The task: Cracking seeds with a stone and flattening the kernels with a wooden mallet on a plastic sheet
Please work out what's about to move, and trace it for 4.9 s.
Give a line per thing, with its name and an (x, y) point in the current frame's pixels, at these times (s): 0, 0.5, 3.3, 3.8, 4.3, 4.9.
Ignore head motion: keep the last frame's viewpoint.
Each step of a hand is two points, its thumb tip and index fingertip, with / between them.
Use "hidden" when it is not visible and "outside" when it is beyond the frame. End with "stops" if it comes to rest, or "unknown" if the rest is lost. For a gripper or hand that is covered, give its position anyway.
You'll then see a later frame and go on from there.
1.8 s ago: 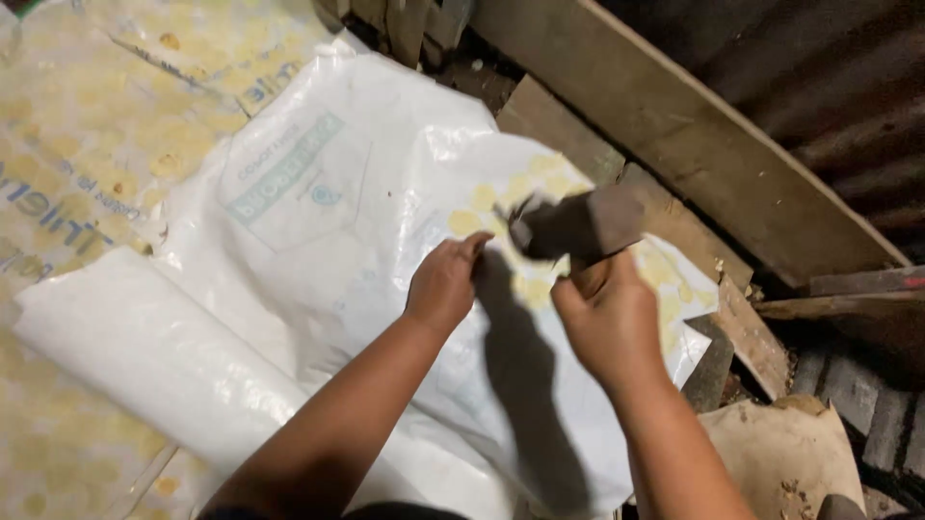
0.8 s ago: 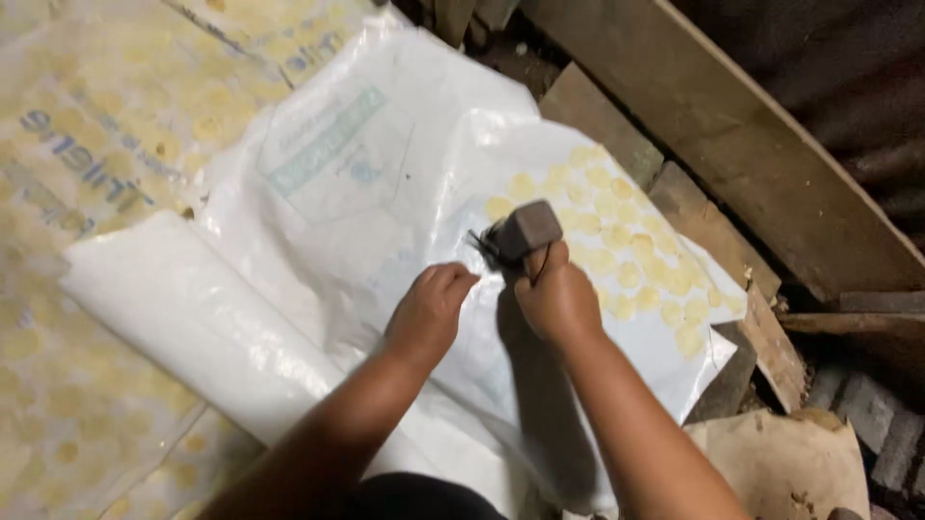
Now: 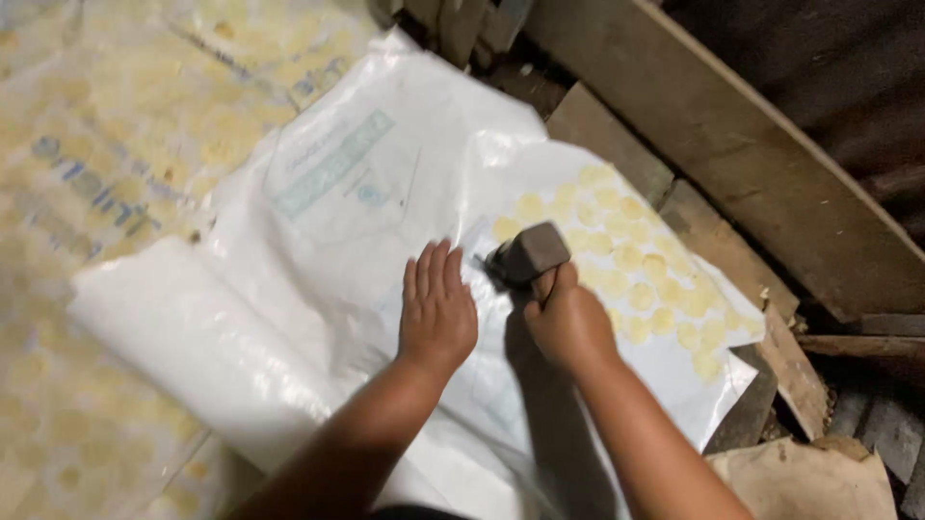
square-headed mallet with wooden handle: (528, 256) (526, 260) (689, 403) stops
right hand: (532, 305)/(556, 290) (523, 313)/(548, 287) outside outside outside outside

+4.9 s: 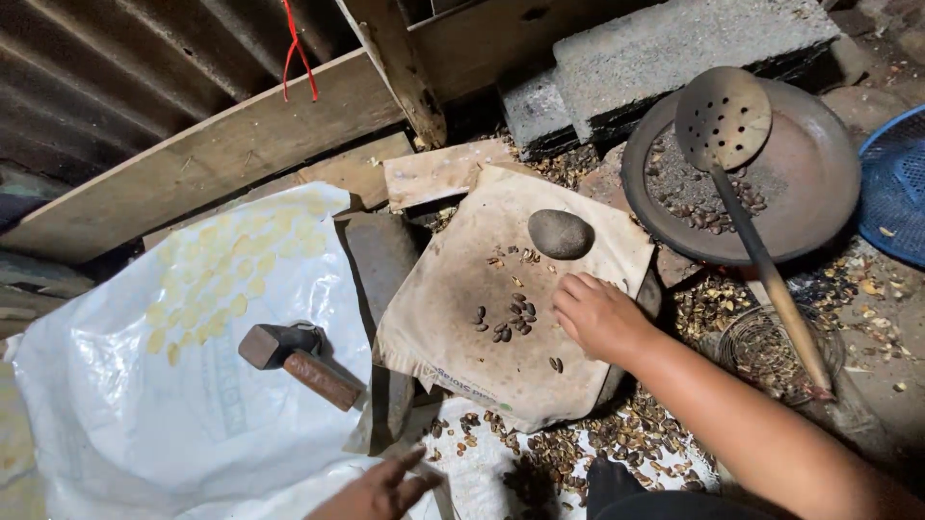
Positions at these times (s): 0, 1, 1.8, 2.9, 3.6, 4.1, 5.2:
rounded gray stone: (559, 234) (633, 289) (613, 298) (616, 284) (596, 251) (580, 284) (527, 291)
left hand: (413, 499)/(432, 478) (569, 322)/(572, 316) (532, 318)/(530, 301) (578, 282)/(588, 265) (547, 314)/(547, 300) (555, 298)/(545, 288) (523, 304)/(518, 293)
right hand: (558, 314)/(559, 303) (626, 295)/(636, 264) (613, 313)/(618, 277) (619, 299)/(629, 269) (597, 263)/(607, 235) (592, 311)/(587, 270) (540, 309)/(538, 276)

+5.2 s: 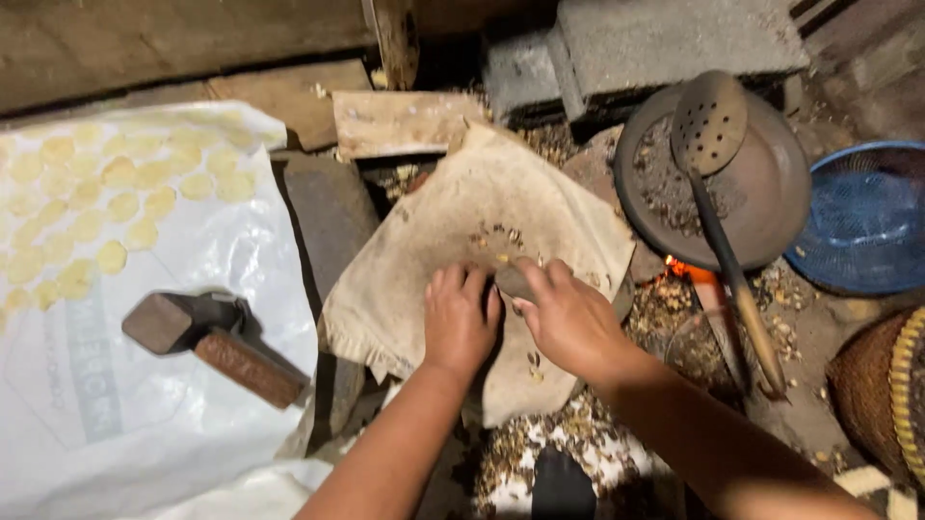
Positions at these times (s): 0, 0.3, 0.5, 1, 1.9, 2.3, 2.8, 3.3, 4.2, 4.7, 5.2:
rounded gray stone: (515, 282) (535, 266) (530, 289) (525, 267) (496, 279) (507, 263) (486, 274) (512, 271) (475, 253) (537, 227) (555, 227)
left hand: (495, 292)/(490, 280) (494, 286)/(489, 279) (505, 289)/(495, 280) (481, 292)/(483, 273) (469, 297)/(470, 274) (471, 279)/(471, 264) (462, 285)/(456, 281) (468, 282)/(464, 247) (459, 280)/(442, 273) (469, 284)/(465, 282) (525, 337)/(510, 309)
right hand: (523, 303)/(522, 265) (537, 281)/(545, 250) (535, 308)/(534, 273) (516, 286)/(524, 250) (505, 299)/(502, 262) (510, 286)/(512, 253) (498, 299)/(489, 260) (512, 284)/(514, 252) (478, 270)/(480, 237) (538, 263)/(518, 225) (520, 325)/(516, 318)

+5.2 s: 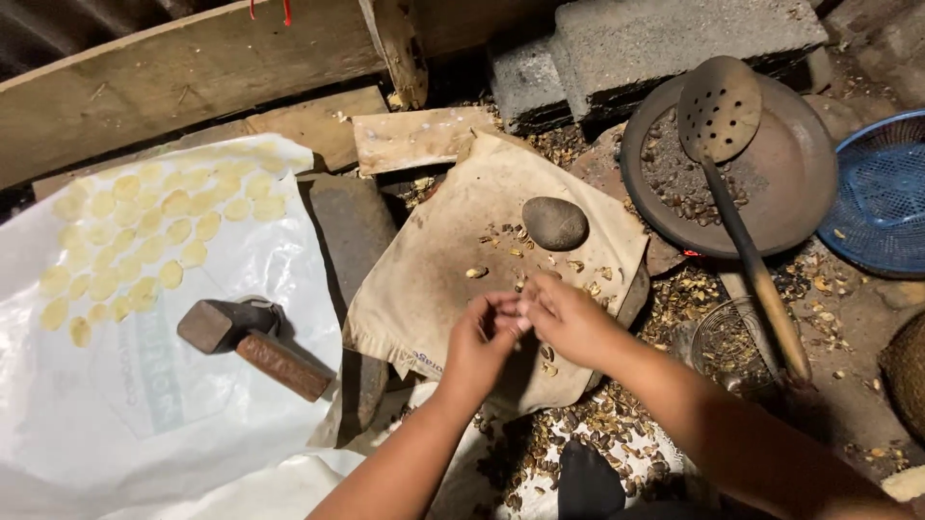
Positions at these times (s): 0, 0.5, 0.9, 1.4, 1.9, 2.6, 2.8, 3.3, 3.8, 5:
wire mesh strainer: (741, 344) (741, 344) (741, 344) (741, 344) (742, 338) outside stops
long bamboo firewood stick: (802, 404) (802, 404) (802, 404) (802, 404) (802, 404) (802, 404) (802, 404) (824, 397) (830, 389) (850, 393)
left hand: (530, 325)/(516, 299) (547, 372)/(545, 365) (560, 385)/(549, 373) (507, 380)/(512, 375) (505, 365)/(510, 373) (506, 351)/(517, 388) (509, 362)/(519, 395) (496, 364)/(504, 395) (511, 365)/(524, 389) (484, 370)/(503, 366)
right hand: (525, 313)/(521, 307) (559, 351)/(560, 368) (560, 357)/(570, 381) (612, 366)/(612, 367) (717, 432)/(737, 419) outside (724, 378)/(733, 368) (754, 300)/(741, 301) (768, 347)/(782, 307) (783, 362)/(822, 335)

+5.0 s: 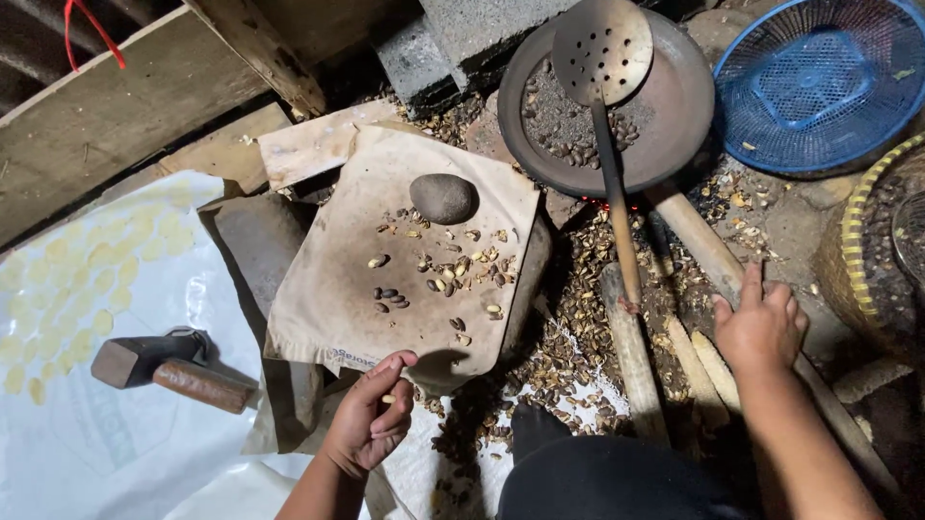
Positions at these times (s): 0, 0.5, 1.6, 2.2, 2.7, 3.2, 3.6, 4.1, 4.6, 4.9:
long bamboo firewood stick: (759, 315) (704, 262) stops
handful of pale shelled kernels: (451, 274) (451, 274) (451, 274) (451, 274) (468, 263) (445, 277) (465, 261) (479, 284) (438, 293) (431, 306)
left hand: (393, 364)/(411, 357) (426, 381)/(442, 368) (458, 394)/(470, 402) (410, 276)/(420, 262) (422, 323)/(419, 320) (435, 352)/(421, 349) (406, 326)/(406, 319) (392, 279)/(379, 274) (396, 275)/(430, 290) (408, 276)/(457, 262)
right hand: (722, 294)/(755, 259) (570, 305)/(566, 291) (493, 321)/(493, 310) (461, 274)/(456, 263) (459, 286)/(464, 275) (446, 288)/(443, 278) (458, 276)/(456, 267) (472, 304)/(465, 296) (451, 293)/(420, 274) (523, 351)/(467, 313)

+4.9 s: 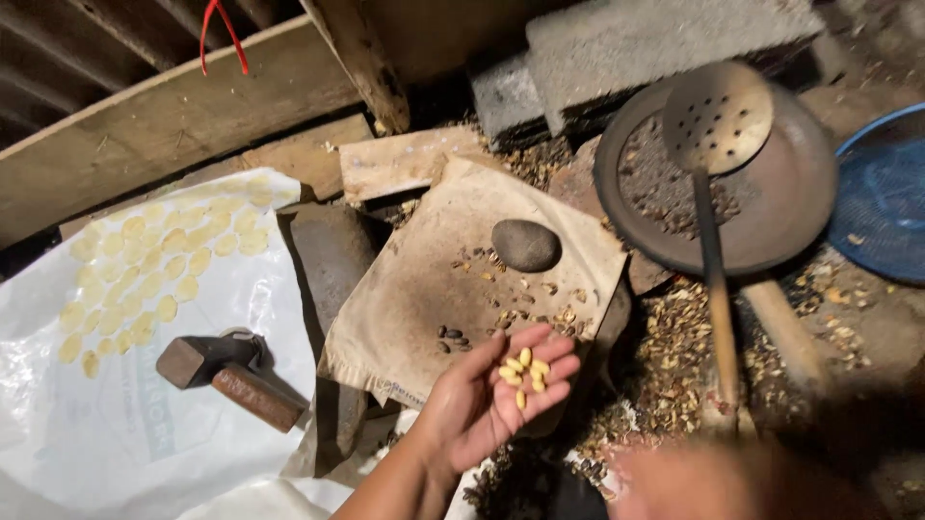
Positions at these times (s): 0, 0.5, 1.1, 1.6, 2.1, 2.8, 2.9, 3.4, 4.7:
square-headed mallet with wooden handle: (202, 360) (202, 360) (192, 364) (187, 223) (220, 231) (237, 262) (220, 254) (175, 238) (184, 245)
left hand: (498, 333)/(551, 328) (311, 382)/(377, 397) (89, 358)/(95, 367) (272, 266)/(270, 264) (207, 292)/(205, 290) (225, 286)/(219, 284) (211, 292)/(209, 287) (223, 278)/(217, 279) (170, 319)/(170, 309)
right hand: (655, 470)/(595, 413) (684, 467)/(637, 466) (221, 400)/(251, 349) (216, 281)/(252, 265) (248, 273)/(276, 253) (267, 297)/(285, 274) (244, 293)/(272, 267) (205, 286)/(236, 258) (222, 280)/(243, 254)

